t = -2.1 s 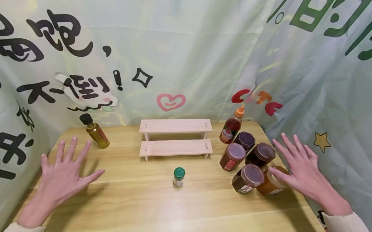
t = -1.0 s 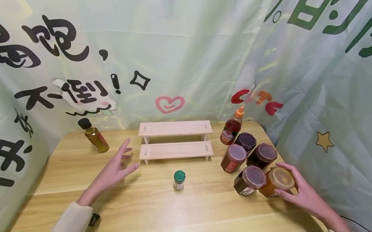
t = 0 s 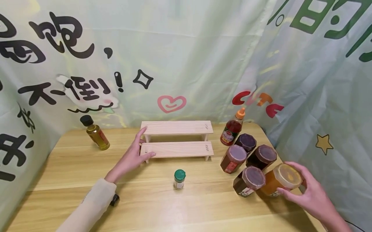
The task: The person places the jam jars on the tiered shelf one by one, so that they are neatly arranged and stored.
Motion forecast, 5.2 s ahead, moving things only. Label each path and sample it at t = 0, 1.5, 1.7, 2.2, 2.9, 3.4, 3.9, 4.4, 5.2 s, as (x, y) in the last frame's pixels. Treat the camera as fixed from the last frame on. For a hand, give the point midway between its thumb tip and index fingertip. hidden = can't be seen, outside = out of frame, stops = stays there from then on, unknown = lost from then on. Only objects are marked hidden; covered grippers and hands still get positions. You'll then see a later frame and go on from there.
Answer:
jar of orange jam: (280, 180) (243, 127) (232, 125) (201, 117) (174, 118) (167, 117) stops
right hand: (287, 177) (249, 122) (235, 117) (202, 111) (173, 112) (168, 111) (167, 111) (177, 110) (215, 120)

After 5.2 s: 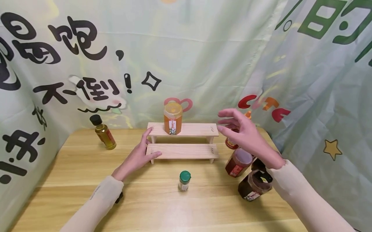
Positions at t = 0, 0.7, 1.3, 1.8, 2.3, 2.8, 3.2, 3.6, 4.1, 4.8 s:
dark jam jar with white label: (255, 186) (255, 186) (255, 186) (256, 185) (255, 187) (250, 186) (240, 179) (234, 162) (224, 139) (208, 123)
right hand: (221, 122) (253, 151) (260, 177) (258, 182) (257, 183) (253, 182) (245, 175) (238, 157) (228, 135) (211, 119)

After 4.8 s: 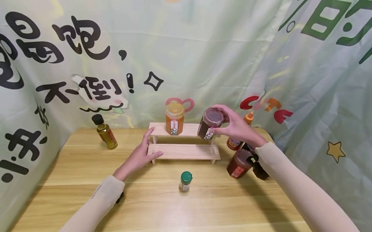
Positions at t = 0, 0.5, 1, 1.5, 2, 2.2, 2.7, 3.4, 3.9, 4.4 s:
dark jam jar with white label: (210, 124) (204, 120) stops
right hand: (213, 119) (205, 115) (204, 112) (204, 113) (216, 110) (225, 113) (241, 130) (247, 154) (246, 158) (246, 159)

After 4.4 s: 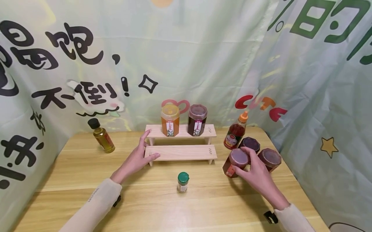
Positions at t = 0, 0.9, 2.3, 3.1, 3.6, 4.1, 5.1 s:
red jam jar with red label: (235, 163) (234, 164) (223, 153) (193, 147) (177, 145) (169, 146) (160, 145)
right hand: (241, 158) (240, 161) (227, 150) (196, 144) (178, 142) (171, 143) (165, 141)

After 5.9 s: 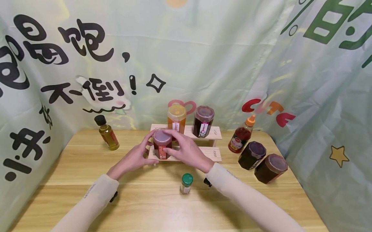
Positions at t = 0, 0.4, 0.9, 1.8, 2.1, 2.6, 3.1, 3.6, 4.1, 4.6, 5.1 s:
brown jam jar with pink label: (271, 168) (271, 168) (271, 168) (271, 168) (271, 168) (271, 168) (271, 168) (277, 168) (277, 171) stops
right hand: (166, 141) (167, 141) (188, 143) (255, 146) (271, 149) (287, 158) (283, 165) (276, 167) (274, 169) (271, 169) (268, 164)

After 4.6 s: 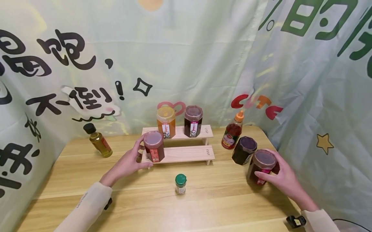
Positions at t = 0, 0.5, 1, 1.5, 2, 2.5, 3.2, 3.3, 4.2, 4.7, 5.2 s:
brown jam jar with pink label: (262, 168) (258, 165) (242, 160) (220, 155) (204, 153) (189, 151) (183, 148) (182, 147) (179, 146) stops
right hand: (262, 162) (258, 158) (244, 154) (226, 151) (209, 150) (194, 148) (186, 145) stops

